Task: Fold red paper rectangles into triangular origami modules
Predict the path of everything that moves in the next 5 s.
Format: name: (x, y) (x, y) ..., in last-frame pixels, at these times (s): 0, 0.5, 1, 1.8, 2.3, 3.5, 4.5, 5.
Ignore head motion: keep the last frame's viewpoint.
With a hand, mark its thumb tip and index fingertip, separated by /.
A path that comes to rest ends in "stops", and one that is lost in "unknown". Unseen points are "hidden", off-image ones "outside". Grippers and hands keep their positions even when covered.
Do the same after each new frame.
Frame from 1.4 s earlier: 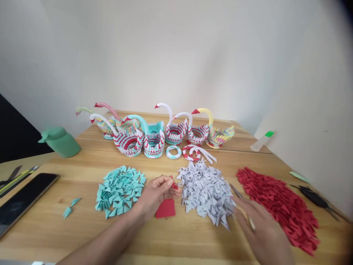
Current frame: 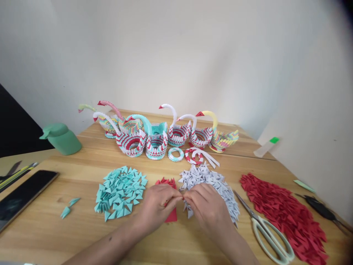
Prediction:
folded red paper module: (183, 197) (178, 183) (182, 188) (181, 188) (180, 189) (180, 188) (176, 186) (180, 187)
left hand: (182, 197)/(185, 202) (176, 182)/(174, 189) (181, 187)/(178, 192) (182, 190)/(178, 195) (181, 190)/(177, 194) (183, 189)/(179, 192) (175, 186)/(174, 193) (182, 189)/(177, 194)
right hand: (190, 196)/(185, 201) (190, 181)/(186, 183) (183, 189)/(181, 193) (184, 189)/(183, 198) (185, 190)/(182, 195) (186, 189)/(183, 195) (186, 185)/(183, 186) (184, 189)/(180, 190)

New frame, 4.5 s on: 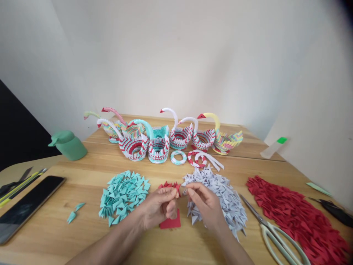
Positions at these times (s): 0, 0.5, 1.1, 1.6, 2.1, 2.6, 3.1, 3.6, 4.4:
folded red paper module: (178, 191) (183, 191) (182, 193) (178, 194) (181, 194) (182, 197) (181, 197) (178, 192) (179, 193)
left hand: (177, 190)/(177, 197) (184, 194)/(180, 198) (180, 188)/(182, 197) (177, 188)/(176, 195) (180, 192)/(179, 192) (185, 201)/(186, 197) (183, 198)/(182, 197) (176, 185)/(176, 193) (179, 190)/(184, 192)
right hand: (189, 189)/(185, 191) (186, 194)/(182, 195) (189, 195)/(184, 195) (186, 196)/(179, 193) (183, 193)/(182, 195) (185, 195)/(185, 196) (184, 196)/(185, 196) (186, 191)/(184, 191) (186, 194)/(179, 193)

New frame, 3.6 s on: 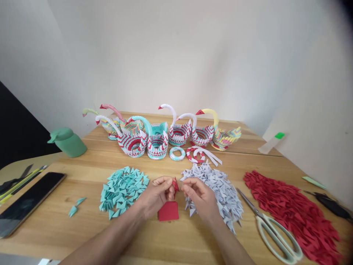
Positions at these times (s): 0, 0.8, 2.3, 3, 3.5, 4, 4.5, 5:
folded red paper module: (176, 185) (177, 187) (175, 186) (176, 188) (163, 170) (164, 173) hidden hidden
left hand: (174, 179)/(174, 187) (177, 184)/(181, 186) (176, 182)/(179, 184) (177, 184)/(179, 186) (162, 168)/(164, 169) (166, 172)/(167, 171) (171, 180)/(174, 177) (168, 180)/(172, 184)
right hand: (184, 185)/(182, 185) (184, 188)/(177, 187) (182, 189)/(177, 188) (182, 190)/(178, 192) outside/(184, 264) (200, 248)/(200, 255) (175, 213)/(172, 211) (179, 209)/(179, 213)

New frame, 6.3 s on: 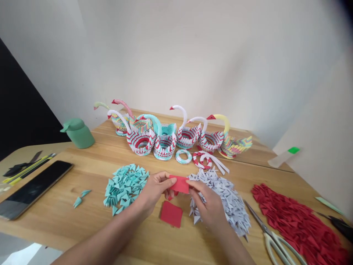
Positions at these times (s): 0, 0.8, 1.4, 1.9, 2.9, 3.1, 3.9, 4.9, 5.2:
left hand: (178, 178)/(174, 184) (185, 189)/(183, 187) (188, 192)/(184, 192) (189, 191)/(184, 194) (186, 191)/(183, 195) (186, 191)/(183, 196) (186, 192)/(182, 196) (183, 182)/(179, 188) (182, 179)/(177, 186)
right hand: (193, 189)/(186, 184) (194, 188)/(192, 193) (193, 188)/(190, 183) (192, 188)/(189, 185) (192, 188)/(189, 185) (191, 188)/(189, 182) (188, 189)/(186, 180) (193, 186)/(192, 177) (193, 186)/(192, 177)

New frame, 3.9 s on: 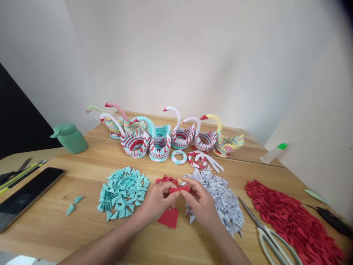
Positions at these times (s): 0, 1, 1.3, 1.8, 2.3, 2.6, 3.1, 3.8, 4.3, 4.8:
red paper rectangle: (180, 189) (181, 184) (180, 183) (178, 183) (177, 183) (179, 188) (179, 189) stops
left hand: (180, 192)/(177, 196) (177, 183)/(173, 189) (176, 180)/(172, 187) (178, 184)/(175, 191) (175, 181)/(172, 191) (178, 185)/(173, 194) (176, 192)/(175, 200) (183, 193)/(178, 194) (183, 192)/(180, 192) (178, 193)/(181, 195)
right hand: (183, 190)/(180, 180) (187, 186)/(186, 177) (187, 186)/(186, 177) (184, 188)/(183, 178) (191, 184)/(188, 176) (187, 190)/(180, 188) (184, 191)/(182, 193) (184, 191)/(182, 186) stops

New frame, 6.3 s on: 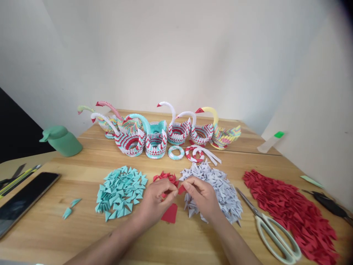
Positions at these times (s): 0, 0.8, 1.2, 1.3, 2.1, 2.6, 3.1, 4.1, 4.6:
red paper rectangle: (181, 189) (181, 192) (180, 191) (179, 191) (178, 187) (178, 186) (178, 185) (173, 182) (174, 181)
left hand: (176, 190)/(175, 198) (180, 192)/(177, 198) (178, 193)/(176, 198) (179, 195)/(176, 200) (175, 192)/(176, 200) (179, 189)/(178, 196) (174, 183)/(174, 184) (173, 182)/(172, 192) (175, 186)/(178, 193)
right hand: (184, 183)/(182, 191) (184, 185)/(183, 193) (182, 186)/(182, 194) (181, 186)/(183, 195) (181, 186)/(182, 193) (181, 185)/(180, 190) (183, 185)/(178, 179) (182, 185)/(175, 187) (182, 183)/(182, 186)

